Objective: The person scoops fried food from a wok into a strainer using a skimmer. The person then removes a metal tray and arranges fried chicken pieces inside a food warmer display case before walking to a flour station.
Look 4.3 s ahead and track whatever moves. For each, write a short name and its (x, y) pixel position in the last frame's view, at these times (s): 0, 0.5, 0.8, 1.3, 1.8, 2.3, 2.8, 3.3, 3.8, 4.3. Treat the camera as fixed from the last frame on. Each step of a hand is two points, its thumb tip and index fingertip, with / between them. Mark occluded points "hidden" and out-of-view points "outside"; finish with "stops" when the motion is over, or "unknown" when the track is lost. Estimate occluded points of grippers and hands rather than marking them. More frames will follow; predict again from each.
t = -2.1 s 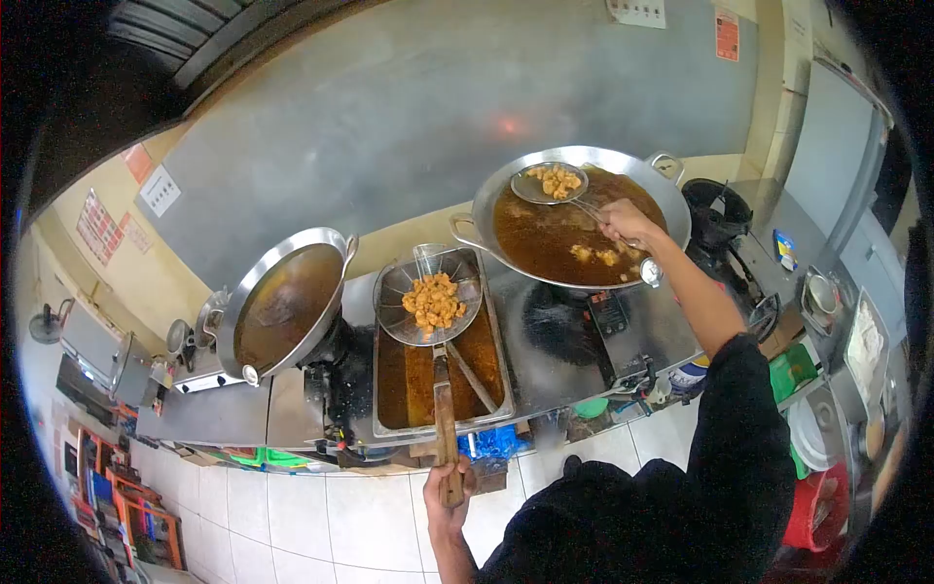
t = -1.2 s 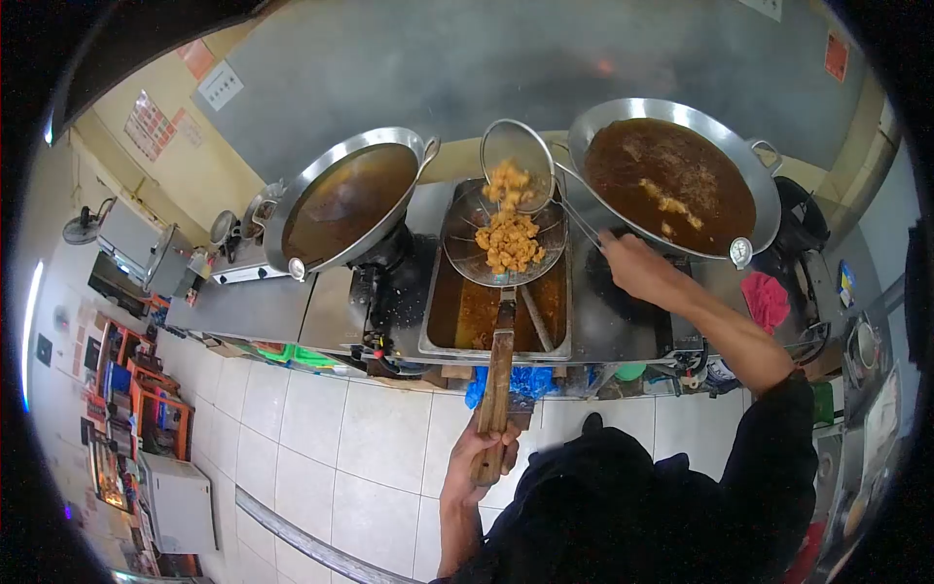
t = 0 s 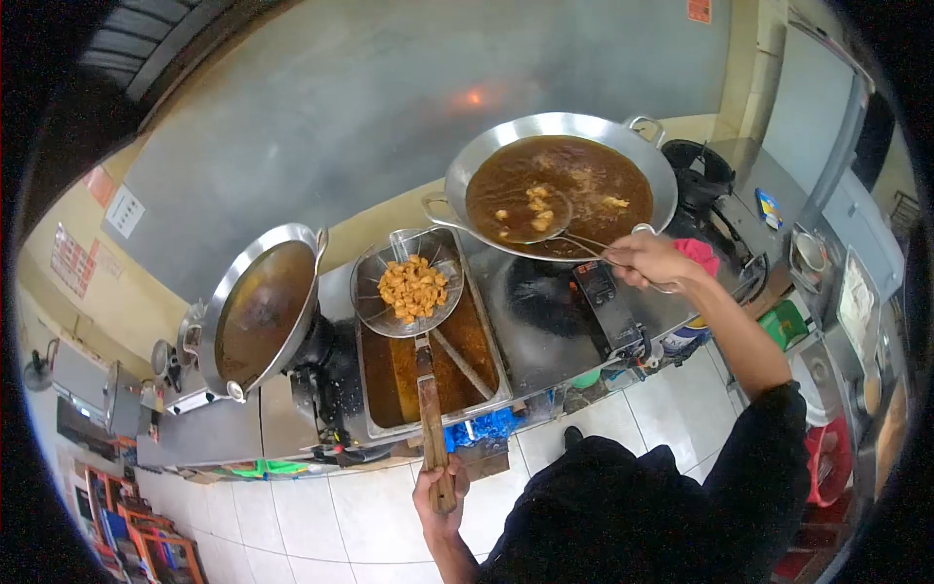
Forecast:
wire mesh skimmer: (540, 216) (570, 180) (586, 162) (638, 159) (571, 179) (505, 174) (403, 239) (374, 222) (624, 157) (599, 188)
wooden-handled strainer: (410, 295) (415, 290) (415, 287) (416, 286) (414, 288) (416, 291) (417, 314) (400, 315) (404, 288) (407, 286)
left hand: (435, 468)/(449, 454) (438, 463)/(449, 453) (444, 462)/(452, 453) (447, 463)/(459, 454) (448, 463)/(460, 452) (450, 469)/(464, 458) (441, 496)/(451, 466) (429, 496)/(447, 475) (414, 463)/(435, 454) (417, 464)/(438, 454)
right hand: (609, 254)/(618, 267) (618, 209)/(618, 216) (640, 204)/(643, 218) (708, 199)/(720, 214) (654, 205)/(660, 216) (614, 213)/(607, 219) (512, 294)/(510, 295) (537, 276)/(515, 252) (718, 195)/(717, 194) (693, 205)/(709, 217)

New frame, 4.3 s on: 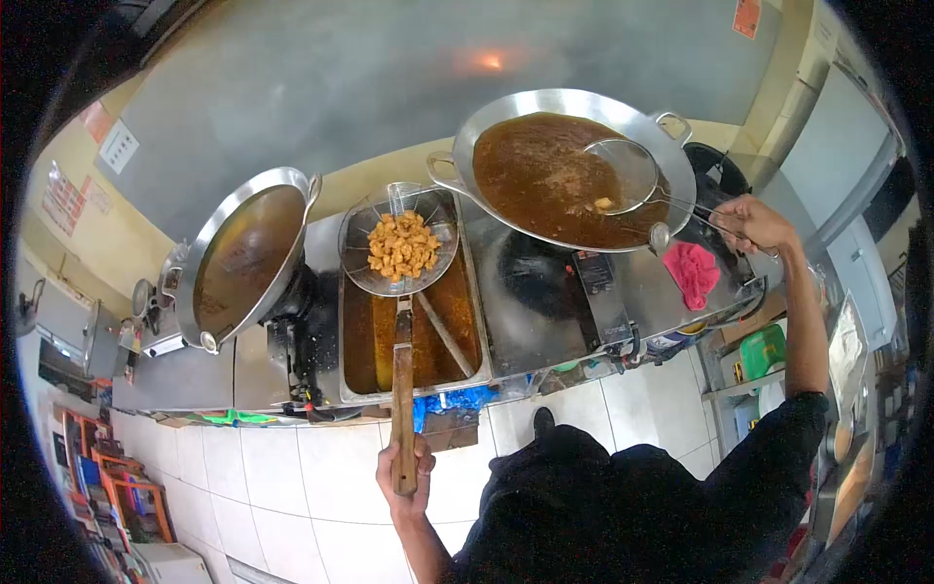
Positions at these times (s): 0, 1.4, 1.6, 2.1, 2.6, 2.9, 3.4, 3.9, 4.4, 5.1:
wire mesh skimmer: (622, 178) (546, 161) (462, 151) (377, 213) (588, 80) (645, 160) (590, 145) (582, 135) (605, 144) (549, 178)
wooden-handled strainer: (400, 250) (397, 251) (392, 259) (385, 292) (389, 262) (395, 249) (397, 246) stops
left hand: (389, 443)/(412, 434) (403, 442)/(423, 432) (417, 451)/(428, 430) (442, 486)/(446, 461) (382, 452)/(407, 446) (389, 444)/(410, 436) (389, 444)/(411, 438) (388, 445)/(412, 440) (394, 445)/(416, 437) (399, 445)/(422, 441)
right hand: (717, 218)/(730, 234) (671, 213)/(666, 221) (617, 207)/(606, 211) (501, 258)/(494, 250) (676, 167)/(669, 151) (693, 210)/(698, 218) (635, 175)/(643, 190) (662, 181)/(666, 194) (682, 190)/(688, 199) (646, 214)/(654, 230)

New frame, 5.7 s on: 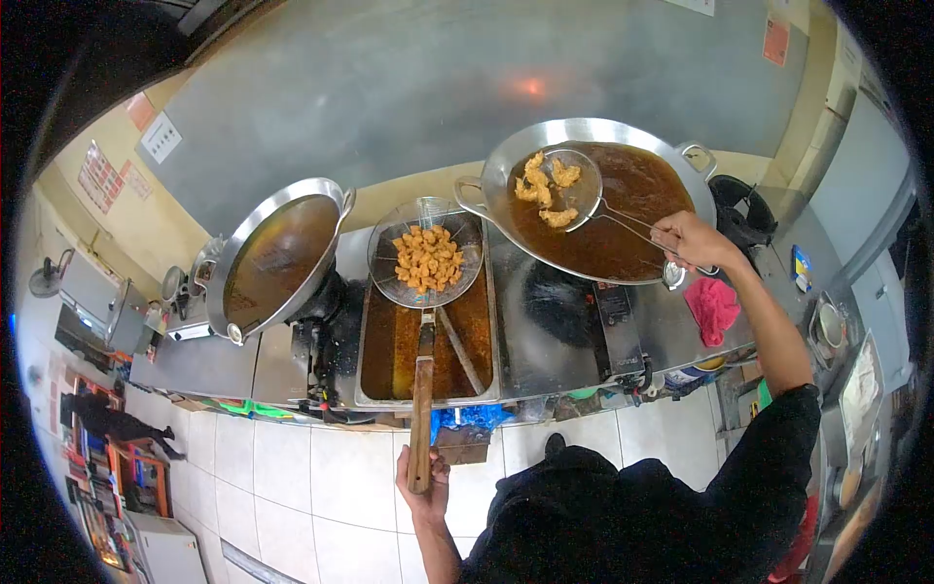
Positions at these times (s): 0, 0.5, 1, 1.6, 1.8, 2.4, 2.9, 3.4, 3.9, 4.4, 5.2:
wire mesh skimmer: (565, 191) (567, 166) (673, 140) (623, 173) (613, 166) (615, 151) (672, 152) (651, 204) (581, 195) (599, 178) (437, 246)
left hand: (401, 449)/(424, 449) (405, 448)/(428, 449) (427, 453)/(441, 450) (452, 451)/(464, 453) (451, 457)/(461, 458) (467, 440)/(491, 440) (489, 470)/(490, 473) (453, 441)/(511, 433) (448, 448)/(499, 435) (415, 454)/(467, 439) (294, 457)/(328, 424)
right hand: (656, 233)/(670, 252) (668, 213)/(670, 215) (741, 201)/(744, 200) (683, 209)/(688, 222) (691, 208)/(690, 218) (701, 206)/(707, 220) (744, 214)/(751, 225) (708, 249)/(717, 251) (671, 222)/(675, 235) (694, 216)/(705, 231) (613, 329)/(606, 323)

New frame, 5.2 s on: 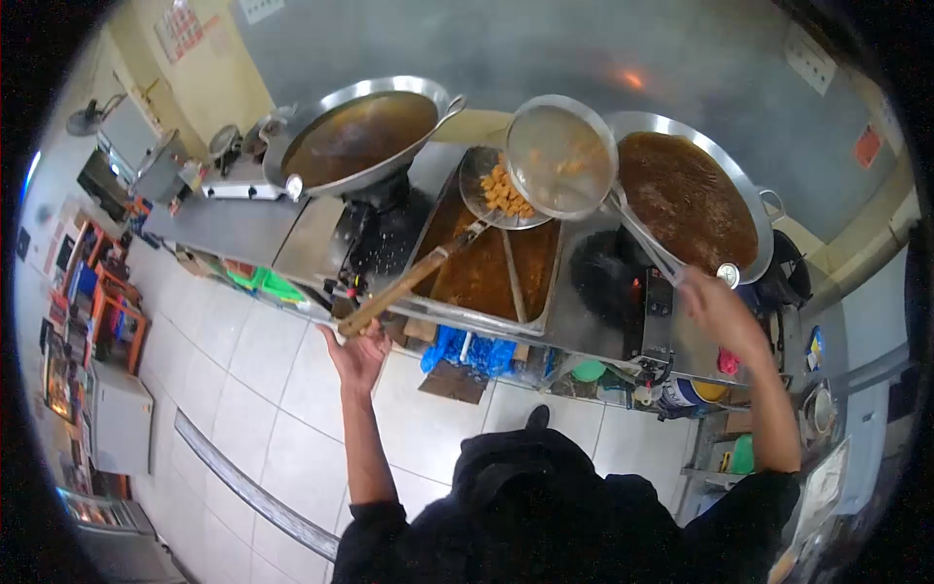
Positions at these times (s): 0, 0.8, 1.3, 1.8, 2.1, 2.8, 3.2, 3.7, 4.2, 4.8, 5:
wire mesh skimmer: (563, 161) (510, 220) (766, 205) (690, 196) (675, 186) (674, 164) (682, 156) (755, 162) (736, 215) (696, 186) (698, 180)
wooden-handled strainer: (499, 194) (517, 183) stops
left hand: (317, 324)/(366, 301) (399, 414)/(410, 414) (439, 465)/(439, 463) (455, 420)/(456, 419) (470, 439)/(470, 434) (482, 431)/(483, 428) (480, 428)/(479, 425) (483, 436)/(483, 432) (483, 435)/(486, 434) (485, 425)/(486, 423) (490, 424)/(492, 423)
right hand: (688, 290)/(682, 284) (661, 349)/(655, 331) (796, 270)/(799, 264) (743, 247)/(746, 260) (740, 244)/(741, 260) (747, 237)/(744, 245) (758, 251)/(757, 241) (800, 249)/(801, 247) (775, 266)/(780, 281) (762, 254)/(758, 269) (766, 253)/(762, 267)

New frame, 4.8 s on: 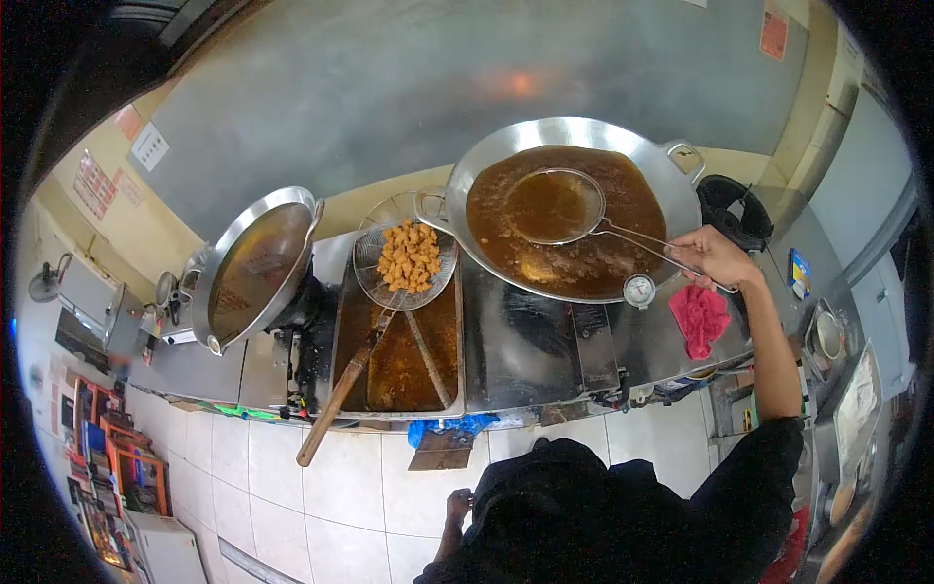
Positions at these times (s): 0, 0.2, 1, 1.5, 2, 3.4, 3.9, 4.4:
wire mesh skimmer: (560, 207) (560, 199) (374, 368) (366, 415) (360, 412) hidden hidden hidden
left hand: (469, 491)/(470, 488) (473, 489)/(475, 487) outside (275, 564)/(286, 548) (279, 460)/(298, 450) outside (470, 568)/(471, 566) outside
right hand: (672, 251)/(675, 268) (677, 247)/(679, 264) (539, 353)/(519, 346) (492, 434)/(478, 414) (441, 467)/(437, 442) (376, 401)/(375, 410) (386, 412)/(378, 416) outside

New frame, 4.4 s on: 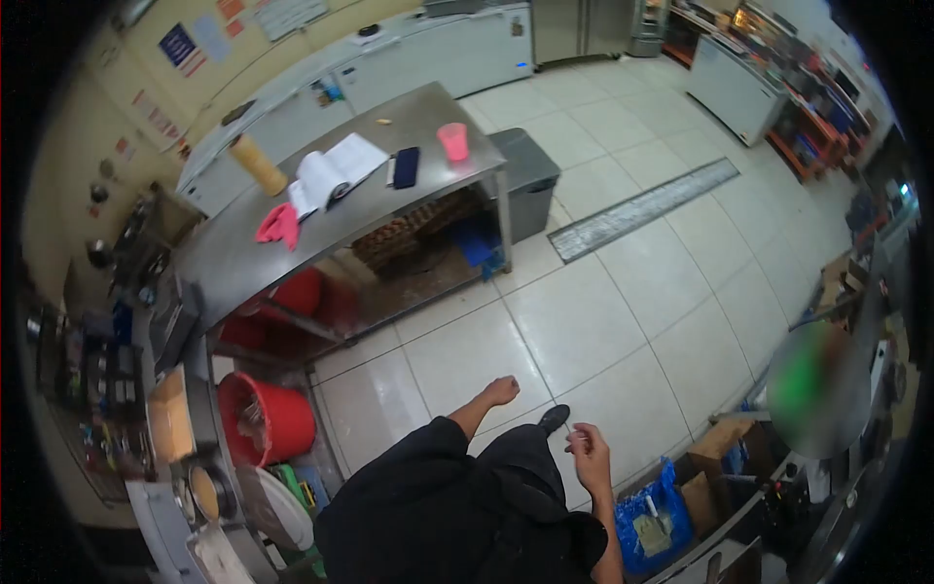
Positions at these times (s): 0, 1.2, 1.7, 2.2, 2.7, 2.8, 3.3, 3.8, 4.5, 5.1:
pink plastic cup: (454, 142) (454, 142) (454, 142) (454, 142) (456, 140) (451, 135) (359, 53) (313, 15) (324, 5) (411, 83)
left hand: (520, 389)/(515, 388) (309, 292)/(335, 293) (320, 223)/(321, 228) (330, 214)/(323, 213) (329, 214)/(323, 213) (329, 214)/(323, 213) (327, 213)/(321, 211) (324, 212)/(320, 210) (324, 211)/(320, 210) (313, 204)/(322, 210)
right hand: (579, 437)/(581, 428) (290, 338)/(286, 311) (390, 220)/(394, 200) (429, 175)/(435, 164) (442, 152)/(464, 134) (437, 143)/(457, 127) (352, 55)/(356, 33) (312, 7)/(310, 11) outside (397, 93)/(412, 74)

